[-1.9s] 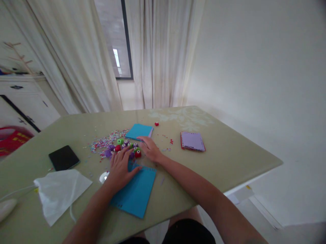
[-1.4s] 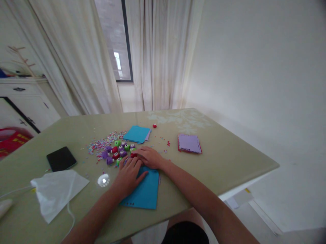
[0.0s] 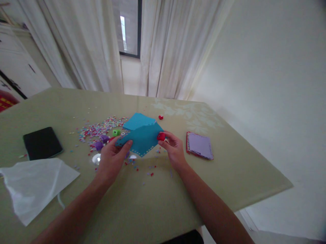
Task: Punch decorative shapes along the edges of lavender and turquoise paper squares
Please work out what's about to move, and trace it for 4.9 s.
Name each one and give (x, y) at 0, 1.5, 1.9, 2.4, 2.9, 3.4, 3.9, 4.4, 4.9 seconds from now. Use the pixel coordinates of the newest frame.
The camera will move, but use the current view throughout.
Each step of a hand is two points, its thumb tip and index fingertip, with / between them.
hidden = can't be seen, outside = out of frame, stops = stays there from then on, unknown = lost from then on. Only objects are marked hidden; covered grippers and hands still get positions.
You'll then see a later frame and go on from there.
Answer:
turquoise paper square with punched edges: (141, 138) (131, 130) (133, 132) (134, 134) (137, 135) (131, 132) (133, 132) (134, 132) (138, 134)
red craft punch: (161, 137) (152, 148) stops
left hand: (135, 140)/(132, 138) (143, 146)/(138, 142) (144, 147)/(139, 139) (147, 150)/(144, 142) (147, 151)/(143, 142) (141, 145)/(137, 145) (145, 149)/(143, 146) (145, 149)/(144, 147) (147, 152)/(146, 149)
right hand: (157, 141)/(161, 134) (147, 153)/(150, 148) (146, 155)/(148, 148) (149, 150)/(151, 151) (151, 146)/(151, 154) (149, 148)/(146, 148) (150, 146)/(151, 150) (149, 147)/(150, 152) (151, 144)/(153, 154)

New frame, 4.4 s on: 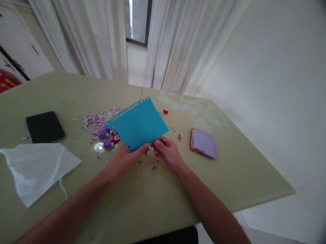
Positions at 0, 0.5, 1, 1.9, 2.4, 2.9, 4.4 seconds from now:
turquoise paper square with punched edges: (139, 124) (143, 127) (144, 128) (143, 127) (144, 128) (144, 128) (110, 109)
red craft punch: (154, 144) (156, 144) (155, 145) (155, 145) (155, 145) (154, 145) (169, 136)
left hand: (149, 143)/(148, 140) (151, 146)/(149, 142) (152, 146)/(149, 144) (151, 147)/(150, 142) (151, 147)/(150, 145) (151, 147)/(151, 145) (130, 129)/(130, 137)
right hand: (154, 141)/(154, 146) (156, 138)/(156, 149) (154, 139)/(155, 150) (156, 138)/(155, 150) (154, 139)/(154, 151) (152, 140)/(156, 152) (128, 160)/(128, 149)

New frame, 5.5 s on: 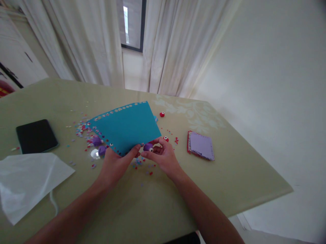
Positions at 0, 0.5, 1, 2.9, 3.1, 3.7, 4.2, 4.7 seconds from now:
turquoise paper square with punched edges: (127, 126) (133, 132) (135, 130) (96, 113) (102, 114) (119, 122) (120, 124) (127, 127)
purple craft punch: (148, 148) (153, 144) (149, 149) (160, 141) hidden hidden hidden hidden
green craft punch: (131, 142) (131, 142) (131, 142) (131, 142) (131, 142) (145, 142) stops
left hand: (141, 144)/(137, 147) (142, 147)/(139, 151) (143, 147)/(141, 151) (116, 130)/(121, 140) (121, 131)/(122, 139) (134, 138)/(130, 145) (136, 141)/(131, 148) (138, 142)/(133, 149)
right hand: (140, 154)/(148, 146) (145, 149)/(152, 142) (148, 144)/(151, 152) (155, 140)/(151, 138) (137, 149)/(133, 138) (139, 146)/(144, 139) (136, 146)/(148, 140) (138, 145)/(145, 139)

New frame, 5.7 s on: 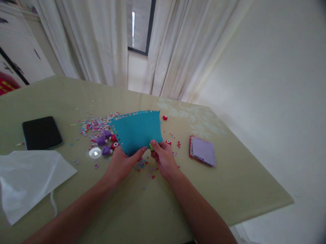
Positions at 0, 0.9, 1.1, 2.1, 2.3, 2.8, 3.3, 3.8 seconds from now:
turquoise paper square with punched edges: (138, 131) (125, 122) (117, 118) (123, 119) (126, 122) (130, 125) (135, 128) (136, 128)
green craft punch: (151, 146) (156, 145) (150, 148) (158, 143) stops
purple craft punch: hidden hidden (135, 138) (149, 142) (151, 142) (154, 142) (155, 144) (154, 145)
left hand: (146, 147)/(141, 150) (138, 139)/(133, 146) (132, 135)/(129, 142) (136, 138)/(132, 144) (138, 140)/(135, 146) (140, 143)/(136, 148) (144, 145)/(140, 150) (144, 145)/(140, 151)
right hand: (151, 140)/(154, 150) (147, 141)/(149, 143) (145, 146)/(145, 147) (144, 145)/(150, 139) (145, 144)/(152, 142) (150, 140)/(153, 143) (156, 136)/(155, 145) (155, 137)/(154, 146)

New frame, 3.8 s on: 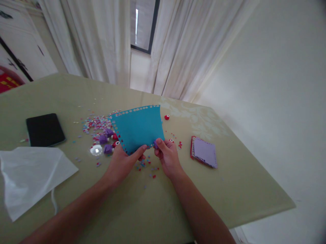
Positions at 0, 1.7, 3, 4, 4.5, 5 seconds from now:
turquoise paper square with punched edges: (139, 127) hidden (124, 120) (127, 122) (126, 121) (130, 122)
right hand: (157, 138)/(156, 147) (130, 154)/(127, 143) (151, 141)/(154, 136) (152, 141)/(153, 134) (148, 144)/(150, 138) (152, 141)/(152, 140)

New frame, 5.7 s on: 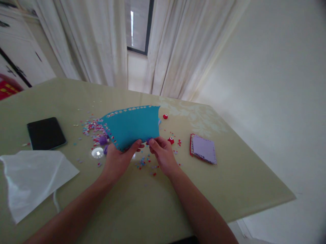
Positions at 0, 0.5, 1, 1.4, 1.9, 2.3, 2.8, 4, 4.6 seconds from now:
turquoise paper square with punched edges: (132, 126) (134, 125) (135, 126) (135, 127) (124, 121) (99, 111) (109, 116) (122, 122) (130, 125)
purple craft punch: (150, 142) (154, 140) (154, 141) (151, 143) (156, 138) hidden hidden hidden hidden
green craft punch: hidden hidden hidden hidden hidden (131, 137) (145, 139) (150, 142) (154, 139)
left hand: (142, 140)/(140, 141) (143, 141)/(141, 143) (144, 142)/(142, 142) (144, 142)/(142, 142) (138, 137)/(135, 140) (123, 128)/(122, 131) (127, 132)/(126, 135) (135, 136)/(133, 141) (139, 139)/(136, 143)
right hand: (149, 139)/(149, 145) (155, 135)/(155, 142) (155, 136)/(155, 143) (150, 140)/(152, 145) (156, 134)/(154, 137) (146, 145)/(142, 140) (139, 147)/(137, 139) (145, 142)/(146, 143) (154, 136)/(152, 137)

